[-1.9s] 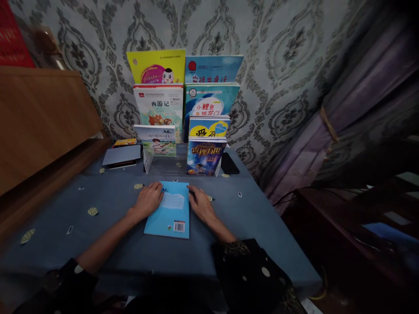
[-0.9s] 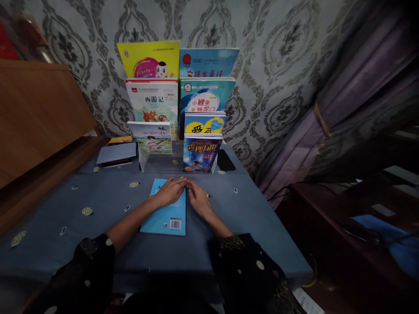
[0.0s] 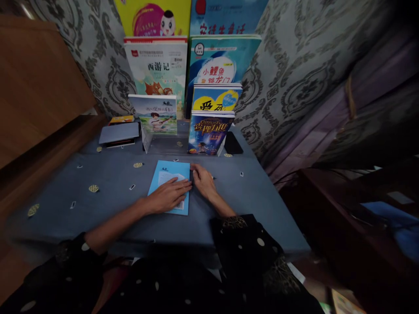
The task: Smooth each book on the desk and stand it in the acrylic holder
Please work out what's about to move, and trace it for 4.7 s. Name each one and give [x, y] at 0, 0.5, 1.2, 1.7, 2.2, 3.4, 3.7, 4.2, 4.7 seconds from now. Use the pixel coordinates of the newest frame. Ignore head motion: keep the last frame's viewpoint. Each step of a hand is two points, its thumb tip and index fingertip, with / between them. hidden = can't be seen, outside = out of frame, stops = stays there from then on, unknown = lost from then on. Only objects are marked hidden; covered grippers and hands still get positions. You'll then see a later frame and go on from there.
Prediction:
light blue paperback with a girl on the cover: [170, 187] [170, 187] [170, 187] [170, 187] [170, 187] [167, 197] [161, 210] [161, 206] [175, 193]
left hand: [186, 196]/[194, 189] [183, 221]/[196, 212] [182, 232]/[195, 211] [184, 197]/[191, 183] [172, 171]/[174, 162] [163, 175]/[164, 168] [160, 182]/[162, 178] [144, 169]/[150, 176] [152, 159]/[160, 167]
right hand: [194, 171]/[188, 165] [193, 171]/[187, 166] [191, 173]/[186, 168] [191, 173]/[186, 170] [190, 174]/[185, 171] [169, 235]/[169, 200] [168, 244]/[160, 216] [171, 231]/[165, 209] [186, 209]/[173, 198]

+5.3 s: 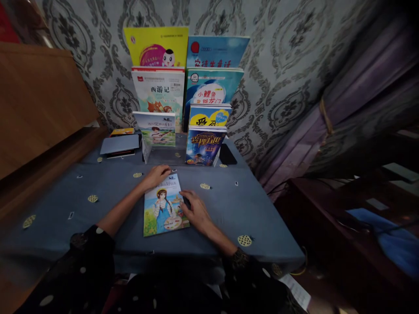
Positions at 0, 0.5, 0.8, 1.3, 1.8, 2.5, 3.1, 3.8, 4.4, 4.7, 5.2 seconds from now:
left hand: [170, 170]/[173, 172] [149, 188]/[152, 184] [157, 187]/[160, 182] [171, 185]/[177, 181] [175, 183]/[180, 177] [179, 199]/[186, 194] [179, 231]/[193, 225] [144, 242]/[156, 232] [180, 239]/[188, 225] [185, 223]/[190, 211] [176, 191]/[180, 181]
right hand: [181, 202]/[177, 193] [178, 186]/[172, 182] [179, 187]/[172, 183] [181, 186]/[175, 176] [182, 185]/[178, 174] [182, 182]/[176, 176] [181, 183]/[175, 177] stops

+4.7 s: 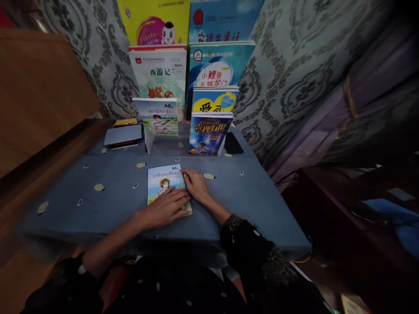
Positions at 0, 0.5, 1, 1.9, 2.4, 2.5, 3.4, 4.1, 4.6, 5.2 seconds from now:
light blue paperback with a girl on the cover: [168, 191] [168, 191] [166, 192] [171, 178] [171, 178] [171, 178] [171, 178] [169, 178] [168, 182] [170, 183]
left hand: [187, 211]/[192, 201] [178, 181]/[183, 171] [163, 173]/[169, 167] [154, 173]/[156, 166] [161, 172]/[162, 165] [164, 172]/[165, 165] [194, 180]/[198, 172] [184, 178]/[188, 169] [175, 180]/[180, 177] [163, 167]/[167, 164]
right hand: [185, 175]/[177, 171] [182, 176]/[177, 170] [181, 221]/[175, 199] [193, 177]/[190, 171] [191, 178]/[188, 172] [191, 178]/[188, 172] [196, 176]/[190, 166] [190, 175]/[189, 167] [192, 180]/[190, 175] [183, 181]/[183, 183]

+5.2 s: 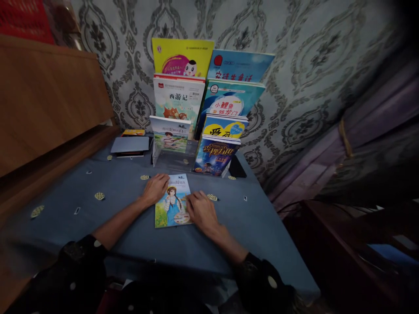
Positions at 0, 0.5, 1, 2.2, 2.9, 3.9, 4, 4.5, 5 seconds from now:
light blue paperback with a girl on the cover: [173, 201] [175, 201] [171, 201] [178, 201] [180, 179] [175, 184] [173, 180] [173, 177] [173, 176]
left hand: [167, 181]/[171, 179] [166, 182]/[171, 179] [165, 183]/[166, 173] [163, 179]/[158, 180] [162, 174]/[166, 178] [160, 192]/[161, 194] [158, 187]/[158, 188] [161, 190]/[168, 185] [161, 190]/[167, 184]
right hand: [187, 200]/[186, 201] [177, 183]/[178, 174] [178, 202]/[179, 190] [186, 199]/[187, 187] [198, 178]/[202, 161] [188, 187]/[190, 188] [187, 184]/[188, 185] stops

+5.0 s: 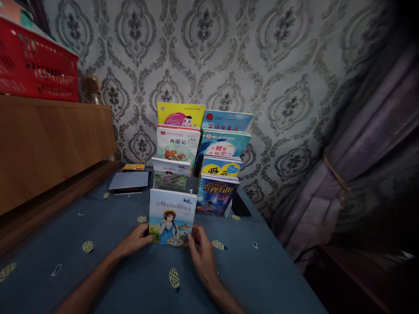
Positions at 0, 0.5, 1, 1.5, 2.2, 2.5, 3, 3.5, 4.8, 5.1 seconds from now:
light blue paperback with a girl on the cover: [172, 218] [172, 218] [170, 166] [173, 171] [175, 171] [175, 170] [173, 170] stops
plain gray-blue notebook: [129, 181] [129, 181] [129, 181] [129, 181] [129, 181] [129, 181] [129, 181] [129, 180] [131, 235] [170, 267]
left hand: [158, 236]/[166, 229] [158, 238]/[164, 229] [156, 174]/[157, 171] [160, 171]/[159, 170] [159, 171]/[159, 162] [159, 172]/[158, 161] [146, 169]/[150, 167] [145, 187]/[145, 182] [127, 264]/[145, 253] [168, 311]/outside
right hand: [188, 233]/[185, 232] [187, 233]/[186, 225] [186, 178]/[183, 177] [186, 179]/[185, 173] [185, 181]/[185, 171] [183, 180]/[184, 170] [185, 178]/[184, 171] [185, 176]/[187, 165] [167, 238]/[161, 234] [181, 247]/[174, 239]

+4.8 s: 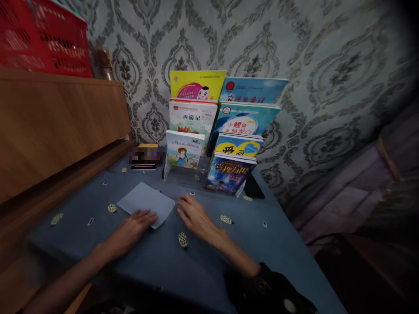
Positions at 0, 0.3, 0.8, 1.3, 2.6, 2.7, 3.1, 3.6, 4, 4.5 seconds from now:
plain gray-blue notebook: [147, 204] [181, 232] [188, 226] stops
left hand: [144, 226]/[159, 219] [178, 263]/[197, 269] [169, 239]/[186, 231] [174, 211]/[176, 205] [176, 208]/[181, 201] [176, 208]/[182, 202] [178, 206]/[183, 201] [179, 207]/[187, 201] [181, 207]/[191, 202] [186, 206]/[195, 201]
right hand: [178, 209]/[173, 205] [191, 218]/[185, 211] [196, 221]/[191, 211] [187, 220]/[186, 208] [185, 217]/[183, 205] [185, 217]/[184, 205] [185, 217]/[184, 205] [185, 218]/[185, 204] [191, 213]/[189, 203] [195, 211]/[194, 207]

